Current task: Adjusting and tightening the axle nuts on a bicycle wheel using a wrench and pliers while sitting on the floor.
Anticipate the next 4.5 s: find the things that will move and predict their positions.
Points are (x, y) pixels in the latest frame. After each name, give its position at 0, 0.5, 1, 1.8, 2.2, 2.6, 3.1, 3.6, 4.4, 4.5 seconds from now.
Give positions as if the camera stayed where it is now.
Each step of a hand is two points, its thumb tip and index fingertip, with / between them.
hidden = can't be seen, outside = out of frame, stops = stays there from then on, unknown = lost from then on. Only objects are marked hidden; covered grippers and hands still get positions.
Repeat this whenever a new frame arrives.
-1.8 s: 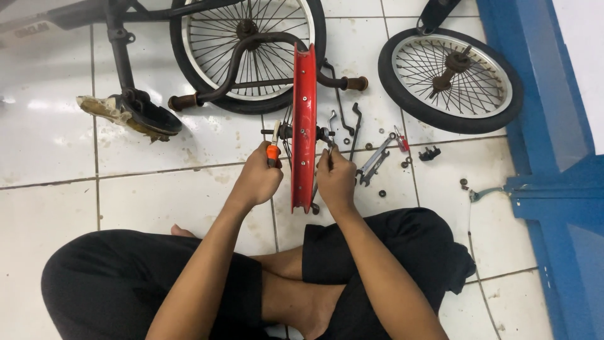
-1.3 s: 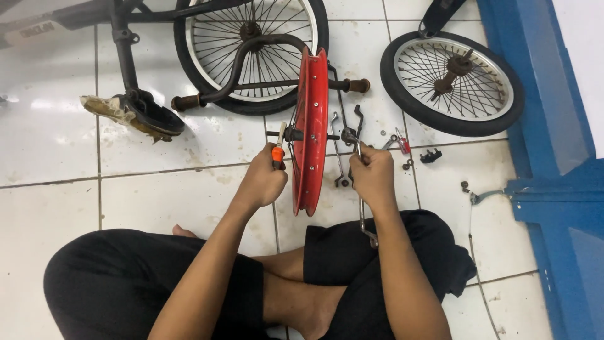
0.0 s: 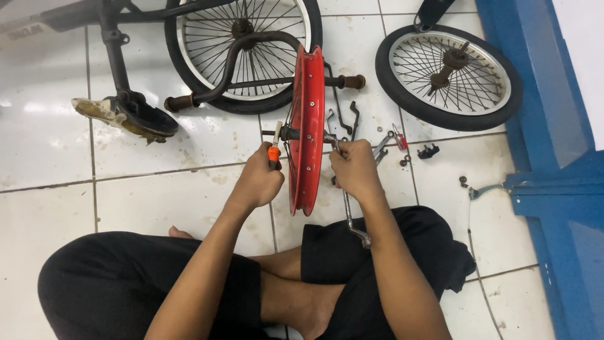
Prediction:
long silver offset ring wrench: (345, 193) (334, 187) (329, 172) (365, 193) (365, 193) (351, 194) (339, 194) (325, 195) (327, 177) (328, 177)
right hand: (338, 157)/(327, 159) (334, 152)/(333, 142) (328, 149)/(332, 138) (360, 154)/(362, 136) (355, 151)/(353, 150) (340, 150)/(332, 150) (326, 167)/(329, 149) (325, 170)/(324, 155) (322, 163)/(326, 144) (325, 165)/(329, 146)

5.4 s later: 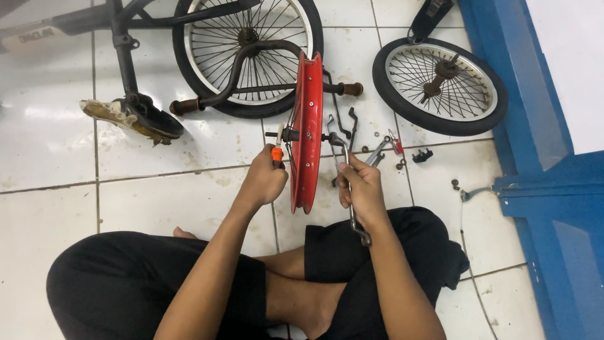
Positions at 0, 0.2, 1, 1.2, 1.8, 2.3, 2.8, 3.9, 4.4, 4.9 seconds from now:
long silver offset ring wrench: (350, 191) (343, 190) (333, 186) (326, 182) (342, 182) (345, 194) (337, 192) (337, 167) (335, 176) (322, 177)
right hand: (343, 165)/(342, 151) (335, 165)/(335, 148) (326, 167)/(331, 150) (323, 166)/(327, 150) (342, 162)/(348, 148) (338, 175)/(343, 152) (332, 171)/(337, 151) (331, 156)/(335, 140) (327, 161)/(334, 148) (332, 125)/(319, 130)

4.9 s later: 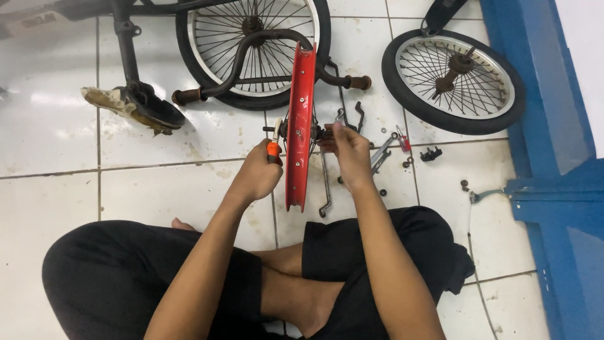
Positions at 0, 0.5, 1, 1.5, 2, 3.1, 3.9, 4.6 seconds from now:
red spoked bicycle wheel rim: (300, 129) (296, 130) (298, 130) (300, 130) (310, 132) stops
left hand: (273, 173)/(279, 159) (289, 167)/(287, 158) (282, 172)/(284, 158) (274, 174)/(282, 158) stops
right hand: (337, 122)/(324, 127) (320, 132)/(320, 137) (322, 133)/(324, 131) (324, 130)/(322, 137) (327, 138)/(326, 133) (329, 133)/(327, 140) (328, 135)/(325, 137) (327, 140)/(327, 141)

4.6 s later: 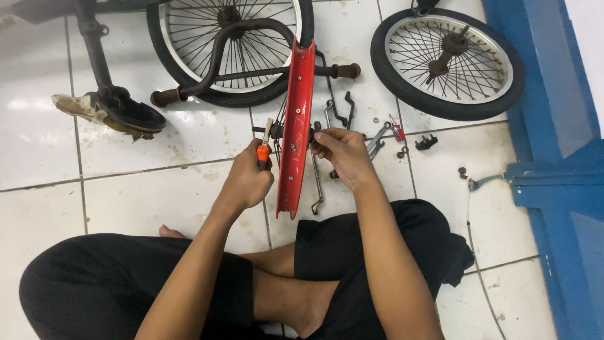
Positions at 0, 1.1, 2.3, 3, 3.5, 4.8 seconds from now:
red spoked bicycle wheel rim: (295, 130) (296, 130) (298, 132) (299, 134) (301, 134) (327, 129)
orange-handled pliers: (263, 151) (262, 150) (264, 152) (266, 153) (267, 153) (276, 154)
left hand: (262, 177)/(270, 161) (262, 175)/(270, 161) (262, 176)/(271, 162) (263, 178)/(274, 160) (263, 178)/(272, 157) (276, 182)/(288, 171)
right hand: (316, 136)/(316, 136) (315, 134)/(313, 136) (316, 137)/(316, 135) (322, 135)/(320, 140) (320, 139)/(319, 141) (326, 136)/(328, 123)

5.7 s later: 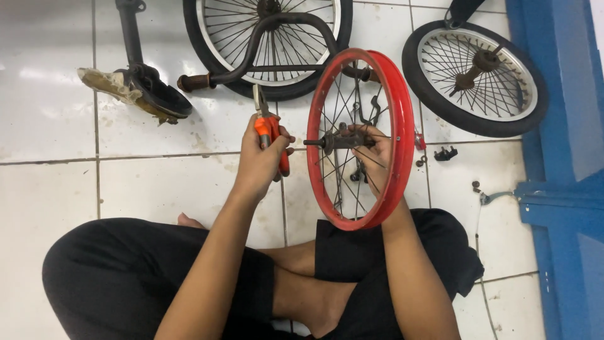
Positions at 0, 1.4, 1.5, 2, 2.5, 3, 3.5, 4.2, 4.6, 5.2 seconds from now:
red spoked bicycle wheel rim: (358, 140) (355, 142) (355, 143) (362, 131) (347, 135) (347, 135) (346, 134) (344, 134) (345, 133) (348, 131)
orange-handled pliers: (266, 127) (294, 138) (291, 141) (302, 151) (306, 153) (304, 153) (307, 152) (301, 151) stops
left hand: (285, 139)/(280, 120) (296, 149)/(305, 142) (299, 151)/(293, 133) (307, 167)/(303, 142) (311, 171)/(303, 149) (309, 168)/(303, 145) (316, 167)/(305, 144) (301, 165)/(300, 142) (302, 169)/(291, 137) (296, 171)/(290, 132)
right hand: (350, 149)/(351, 127) (348, 150)/(347, 128) (349, 149)/(347, 129) (355, 139)/(354, 123) (340, 142)/(344, 126) (339, 144)/(342, 129) (337, 139)/(339, 124) (339, 140)/(340, 125) (340, 140)/(342, 125) (345, 140)/(347, 121)

